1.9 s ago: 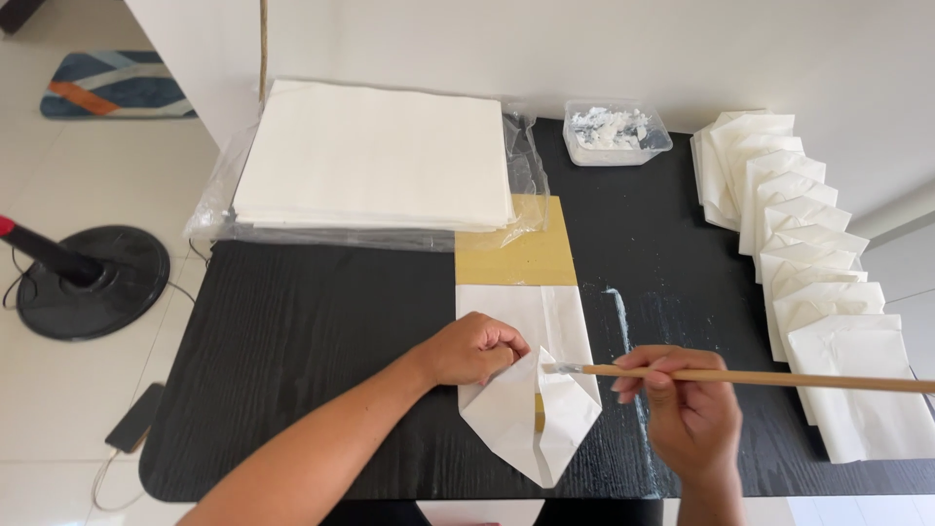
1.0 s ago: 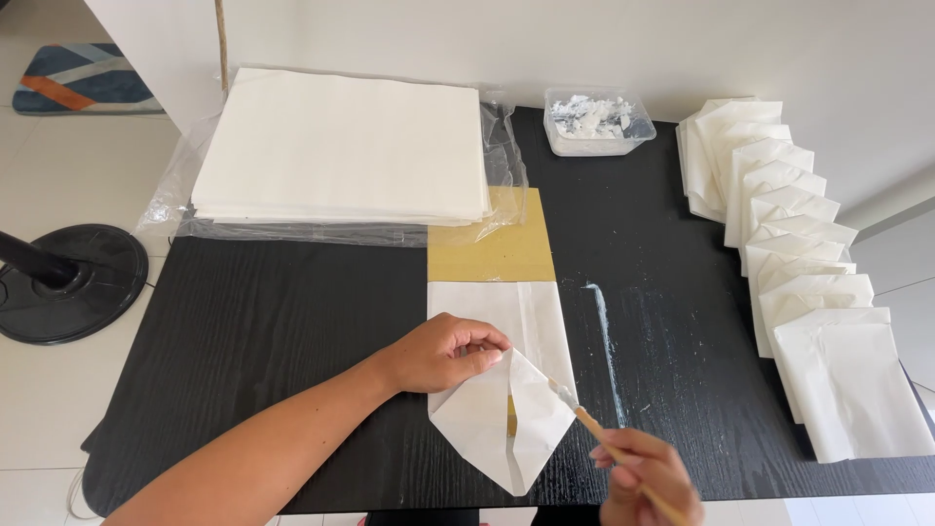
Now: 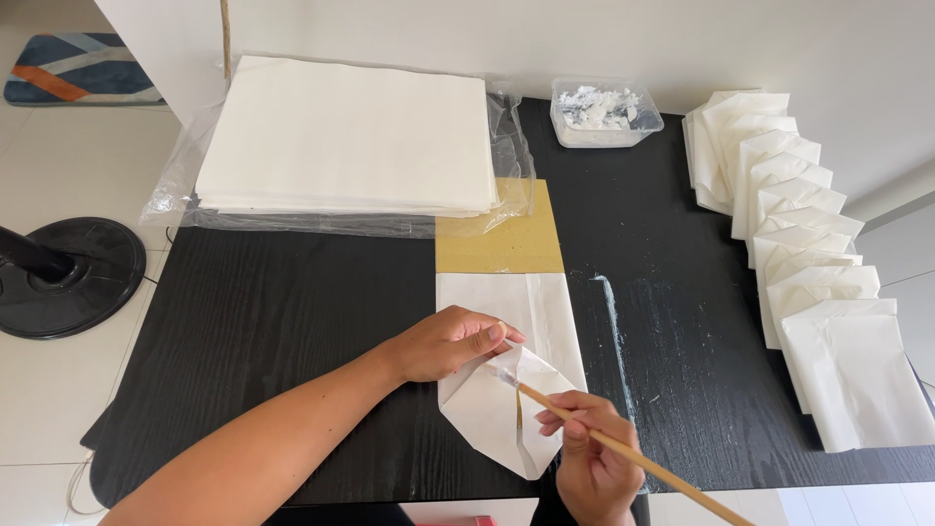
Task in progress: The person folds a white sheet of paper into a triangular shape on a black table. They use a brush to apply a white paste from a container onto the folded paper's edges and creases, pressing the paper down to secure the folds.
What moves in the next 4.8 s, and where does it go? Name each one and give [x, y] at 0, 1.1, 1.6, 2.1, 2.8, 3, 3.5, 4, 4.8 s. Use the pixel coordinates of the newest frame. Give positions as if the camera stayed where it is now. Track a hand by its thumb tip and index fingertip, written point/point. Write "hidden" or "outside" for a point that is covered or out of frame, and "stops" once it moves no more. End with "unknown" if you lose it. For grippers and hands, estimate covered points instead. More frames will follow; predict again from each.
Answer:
wooden-handled paste brush: [614, 444] [546, 459] [610, 456] [552, 452] [614, 445] [570, 459] [557, 446] [603, 458] [561, 448]
left hand: [502, 329]/[523, 345] [504, 335]/[523, 348] [501, 325]/[522, 346] [501, 323]/[524, 346] [493, 312]/[519, 338] [492, 307]/[522, 338] [482, 294]/[522, 332] [487, 300]/[526, 333] [477, 301]/[528, 321]
right hand: [573, 423]/[576, 420] [532, 456]/[531, 453] [599, 445]/[599, 441] [536, 451]/[537, 448] [614, 455]/[619, 448] [559, 474]/[568, 462] [548, 453]/[545, 441] [595, 475]/[598, 459] [549, 452]/[554, 442]

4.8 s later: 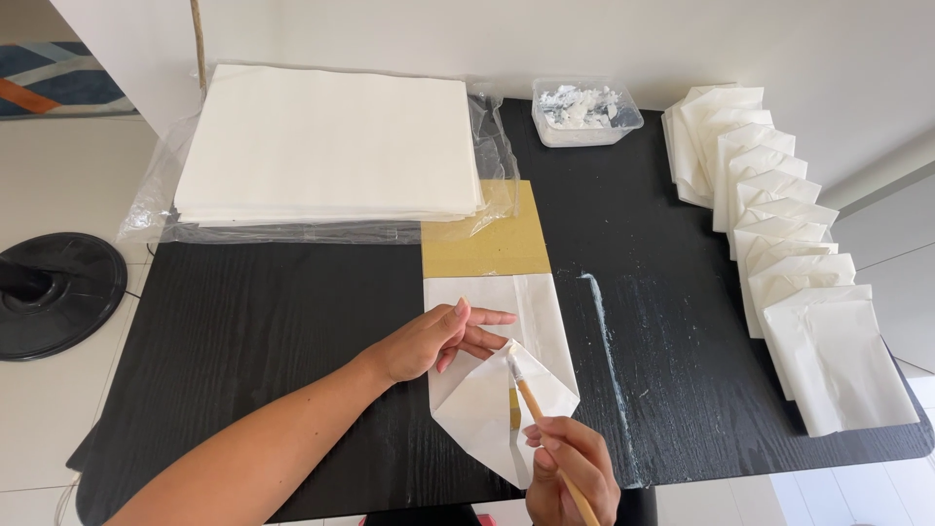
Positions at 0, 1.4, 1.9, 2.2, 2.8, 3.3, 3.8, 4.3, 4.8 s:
wooden-handled paste brush: [554, 449] [534, 456] [563, 467] [605, 463] [543, 462] [546, 460] [557, 462] [588, 462] [547, 463]
left hand: [466, 305]/[517, 323] [468, 304]/[519, 326] [474, 310]/[520, 330] [484, 331]/[520, 336] stops
right hand: [542, 452]/[547, 443] [529, 468]/[531, 459] [555, 470]/[549, 460] [590, 459]/[591, 449] [525, 449]/[527, 446] [535, 456]/[530, 443] [543, 452]/[542, 444] [593, 475]/[586, 466] [533, 452]/[529, 447]

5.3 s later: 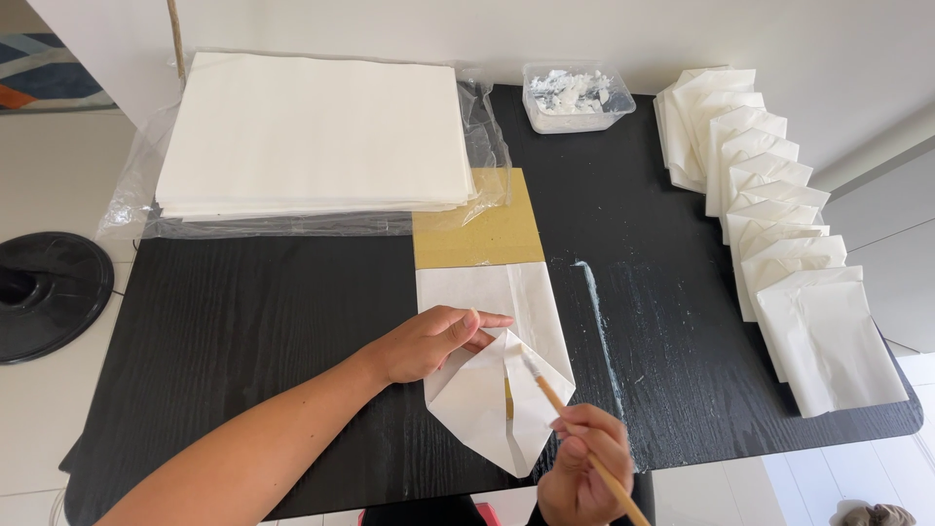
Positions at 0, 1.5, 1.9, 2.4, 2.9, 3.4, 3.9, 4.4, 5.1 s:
wooden-handled paste brush: [587, 446] [580, 442] [595, 430] [668, 441] [764, 231] [639, 105] [620, 120] stops
left hand: [476, 318]/[514, 325] [464, 306]/[504, 287] [465, 308]/[501, 281] [491, 401]/[515, 299] [494, 391]/[514, 303] [494, 384]/[517, 315] [496, 385]/[521, 315] [473, 392]/[501, 313] [463, 407]/[497, 372]
right hand: [574, 439]/[572, 435] [570, 442]/[574, 433] [593, 430]/[594, 425] [665, 426]/[659, 421] [701, 192]/[702, 192] [607, 93]/[614, 98] [596, 152]/[639, 130] [529, 396]/[522, 354] [546, 415]/[509, 413]

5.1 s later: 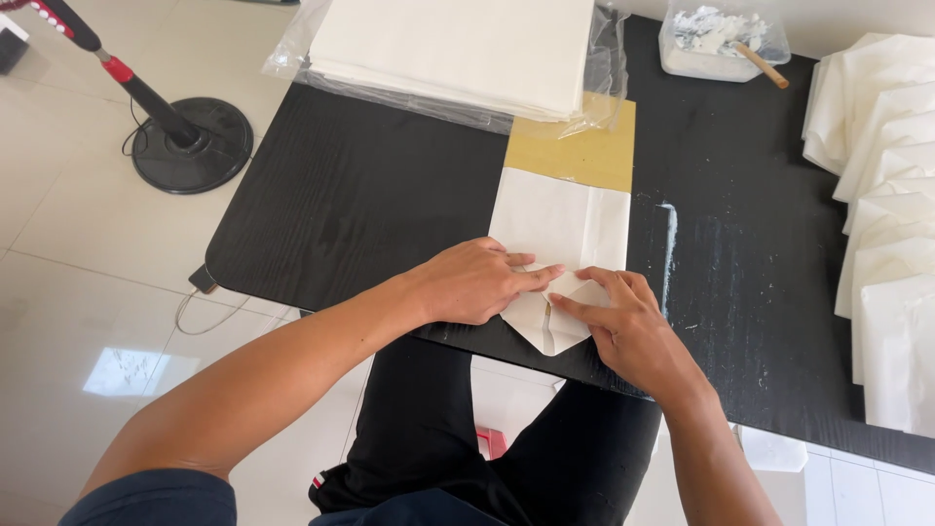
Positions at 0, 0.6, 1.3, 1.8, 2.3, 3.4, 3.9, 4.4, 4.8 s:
wooden-handled paste brush: [757, 60] [757, 60] [757, 60] [757, 60] [757, 60] [757, 60] [757, 60] [762, 66] [784, 41]
folded white paper bag: [558, 254] [557, 257] [566, 239] [579, 232] [568, 272] [562, 263] [562, 267] [570, 240] [566, 245]
left hand: [513, 293]/[553, 274] [528, 354]/[554, 279] [535, 326]/[563, 281] [563, 273]/[571, 288] [538, 364]/[558, 318] [555, 302]/[551, 281] [562, 300]/[539, 306] [565, 299]/[561, 291] [563, 303]/[585, 299]
right hand: [588, 320]/[554, 308] [639, 382]/[614, 363] unknown

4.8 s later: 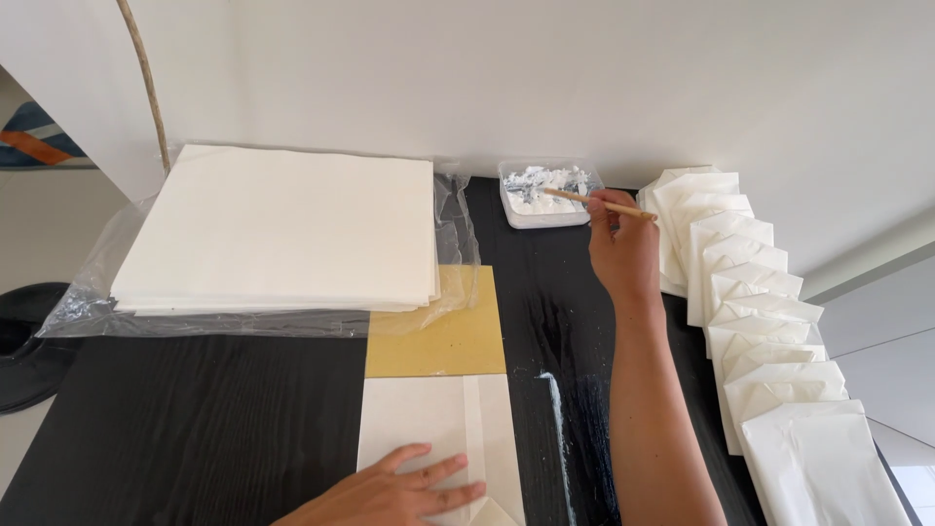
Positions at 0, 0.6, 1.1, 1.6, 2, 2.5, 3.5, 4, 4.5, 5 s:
wooden-handled paste brush: [595, 202] [606, 194] [590, 198] [606, 195] [618, 188] [673, 187] [728, 505] [699, 502] [677, 496] outside
folded white paper bag: [441, 453] [437, 444] [436, 442] [438, 445] [441, 452] [437, 477] [438, 487] [430, 491] [423, 490] [434, 492]
left hand: outside/[476, 514] outside/[469, 512] outside/[467, 494] outside/[476, 522] outside outside outside/[466, 496] outside/[469, 518] outside outside
right hand: [595, 201]/[589, 198] [606, 189]/[597, 194] [595, 196]/[587, 197] [604, 192]/[595, 195] [631, 185]/[619, 190] [736, 183]/[697, 190] outside outside/[715, 521] [710, 516]/[688, 504] outside

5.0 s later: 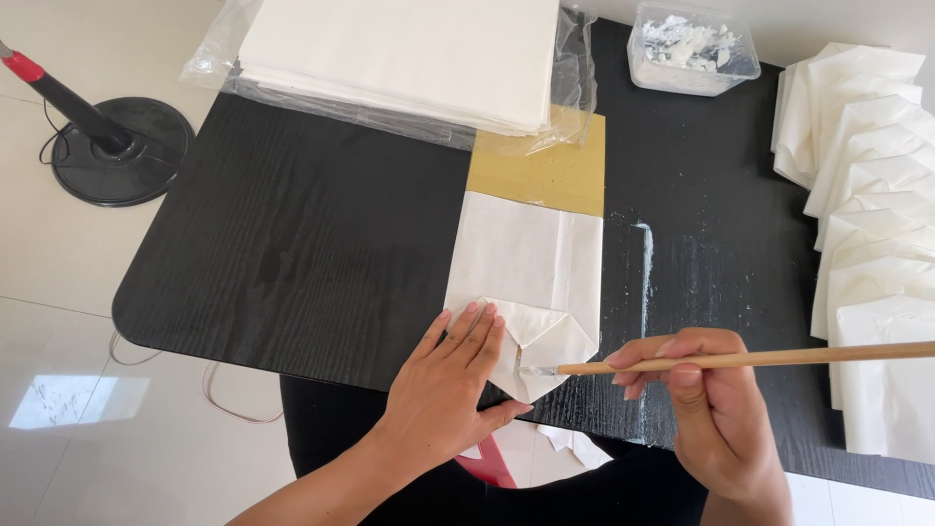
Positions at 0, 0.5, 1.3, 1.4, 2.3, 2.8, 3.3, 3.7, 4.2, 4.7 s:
wooden-handled paste brush: [738, 359] [729, 381] [739, 415] [738, 414] [736, 415] [744, 464] [756, 454] [759, 446] [737, 369] [739, 351]
left hand: [526, 405]/[501, 318] [514, 408]/[502, 320] [519, 408]/[502, 321] [526, 406]/[501, 322] [508, 393]/[502, 320] [516, 396]/[501, 320] [520, 402]/[502, 320] [523, 400]/[501, 320] [520, 402]/[502, 322] [512, 413]/[499, 319]
right hand: [683, 371]/[666, 360] [663, 394]/[644, 394] [678, 417]/[665, 402] [647, 414]/[640, 391] [699, 426]/[681, 407] [669, 461]/[655, 446] [688, 454]/[674, 438] [722, 448]/[708, 423] [663, 359]/[678, 367] [675, 342]/[684, 349]

